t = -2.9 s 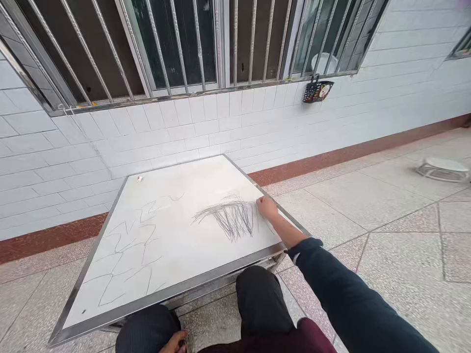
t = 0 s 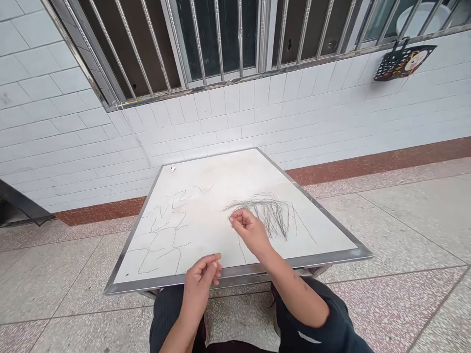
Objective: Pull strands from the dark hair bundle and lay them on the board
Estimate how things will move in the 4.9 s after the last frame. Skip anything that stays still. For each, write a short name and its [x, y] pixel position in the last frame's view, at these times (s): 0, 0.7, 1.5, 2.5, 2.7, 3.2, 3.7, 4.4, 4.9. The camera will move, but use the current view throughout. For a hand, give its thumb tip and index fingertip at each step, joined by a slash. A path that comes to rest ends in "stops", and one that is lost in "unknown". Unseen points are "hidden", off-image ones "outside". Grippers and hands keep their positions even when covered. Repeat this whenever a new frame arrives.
thin dark wire-like strand: [233, 222] [199, 282] [192, 292] [189, 299] [192, 299] [190, 296] [180, 287] [194, 311] [198, 311]
left hand: [218, 262]/[221, 257] [190, 269]/[188, 261] [178, 283]/[174, 266] [177, 286]/[174, 276] [183, 288]/[180, 276] [184, 286]/[182, 277] [183, 285]/[185, 278] [192, 289]/[200, 282] [194, 293]/[203, 284]
right hand: [232, 220]/[233, 222] [205, 288]/[207, 290] [205, 302]/[204, 304] [206, 320]/[208, 325] [204, 320]/[204, 318] [202, 319]/[205, 322] [201, 324]/[202, 323] [204, 333]/[199, 335] [205, 331]/[205, 336]

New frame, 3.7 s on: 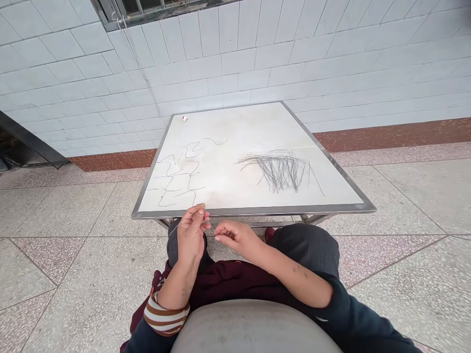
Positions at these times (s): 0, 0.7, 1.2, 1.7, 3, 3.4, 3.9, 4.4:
thin dark wire-like strand: [199, 213] [211, 229] [214, 229] [213, 230] [213, 231] [214, 230] [213, 226] [225, 188]
left hand: [203, 211]/[203, 207] [210, 214]/[216, 211] [212, 217]/[218, 213] unknown
right hand: [217, 238]/[216, 238] [219, 243]/[214, 245] [220, 241]/[219, 246] [220, 240]/[219, 234] [222, 228]/[218, 232] [229, 220]/[226, 224] [219, 226]/[215, 227] [232, 189]/[230, 193]

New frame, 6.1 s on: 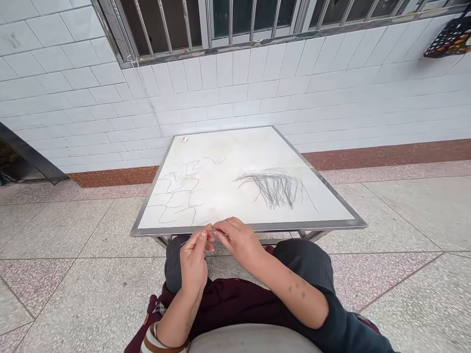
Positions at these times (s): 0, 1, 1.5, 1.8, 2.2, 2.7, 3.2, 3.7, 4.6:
thin dark wire-like strand: [211, 231] [217, 233] [211, 240] [211, 243] [214, 243] [214, 239] [207, 234] [216, 232] [221, 227]
left hand: [206, 234]/[210, 226] [213, 238]/[218, 229] [208, 234]/[210, 226] [205, 234]/[208, 226] [206, 235]/[209, 227] [209, 235]/[211, 227] [191, 221]/[194, 214] [217, 230]/[217, 216] [222, 223]/[217, 207]

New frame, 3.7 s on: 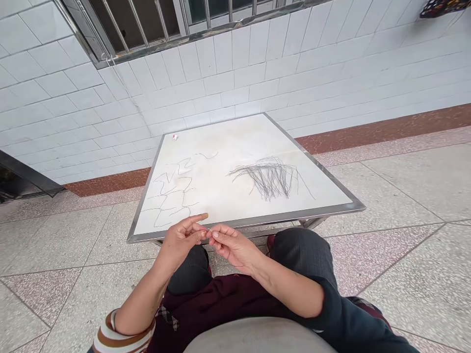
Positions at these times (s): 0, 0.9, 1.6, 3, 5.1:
thin dark wire-like strand: [207, 234] [213, 228] [211, 229] [206, 187] [202, 168]
left hand: [207, 233]/[208, 217] [212, 225]/[207, 209] [209, 225]/[206, 209] [210, 249]/[218, 242] [211, 200]/[214, 187]
right hand: [214, 233]/[210, 236] [216, 230]/[215, 233] [216, 231]/[210, 231] [214, 188]/[216, 190] [214, 184]/[206, 173]

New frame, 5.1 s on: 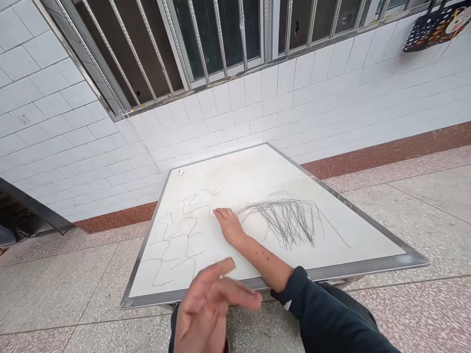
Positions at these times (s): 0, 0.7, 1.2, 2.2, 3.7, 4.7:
left hand: [218, 267]/[221, 245] [211, 217]/[210, 205] [211, 212]/[208, 201] [209, 216]/[208, 203] [234, 279]/[235, 268] [234, 284]/[237, 275]
right hand: [223, 226]/[213, 213] [224, 225]/[213, 214] [223, 222]/[215, 214] [215, 229]/[208, 224] [273, 228]/[263, 227] [268, 213]/[272, 217]

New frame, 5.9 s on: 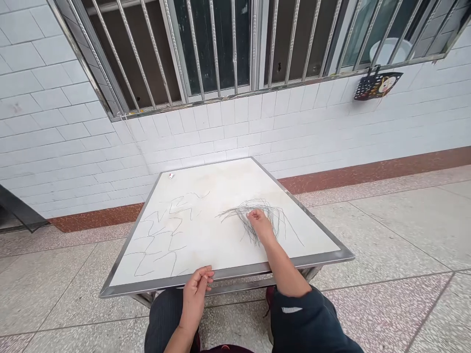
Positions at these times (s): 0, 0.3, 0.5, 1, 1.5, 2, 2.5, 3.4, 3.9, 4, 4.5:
thin dark wire-like strand: [249, 216] [250, 213] [250, 211] [248, 207] [232, 220] [207, 245] [203, 259] [202, 271] stops
left hand: [207, 274]/[211, 268] [207, 275]/[212, 271] [206, 276]/[212, 271] [206, 276]/[212, 271] [207, 275]/[212, 271] [202, 274]/[207, 269] [184, 275]/[189, 264] [194, 279]/[193, 257] [198, 276]/[194, 254] stops

